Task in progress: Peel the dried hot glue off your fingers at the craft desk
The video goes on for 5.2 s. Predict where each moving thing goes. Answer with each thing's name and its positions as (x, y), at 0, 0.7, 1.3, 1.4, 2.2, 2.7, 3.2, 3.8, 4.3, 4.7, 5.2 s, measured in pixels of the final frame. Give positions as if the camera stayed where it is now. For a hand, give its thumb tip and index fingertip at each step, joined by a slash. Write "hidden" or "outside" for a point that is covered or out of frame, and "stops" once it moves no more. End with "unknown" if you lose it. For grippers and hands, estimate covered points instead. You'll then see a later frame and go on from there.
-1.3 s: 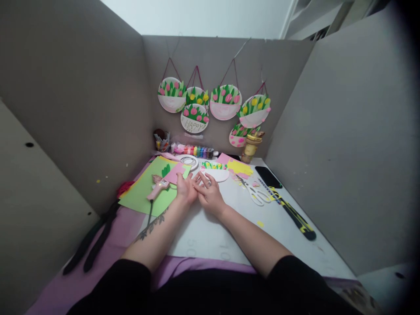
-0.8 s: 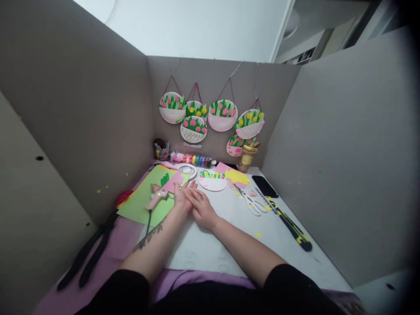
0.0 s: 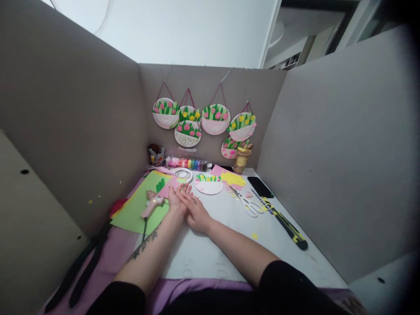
right hand: (189, 215)/(180, 196) (189, 215)/(181, 197) (190, 213)/(180, 198) (191, 212)/(182, 198) (194, 210)/(185, 201) (193, 211)/(183, 203) (194, 211)/(184, 204) (196, 211)/(185, 202) (195, 212)/(184, 204) (196, 210)/(185, 199) (196, 209)/(184, 199)

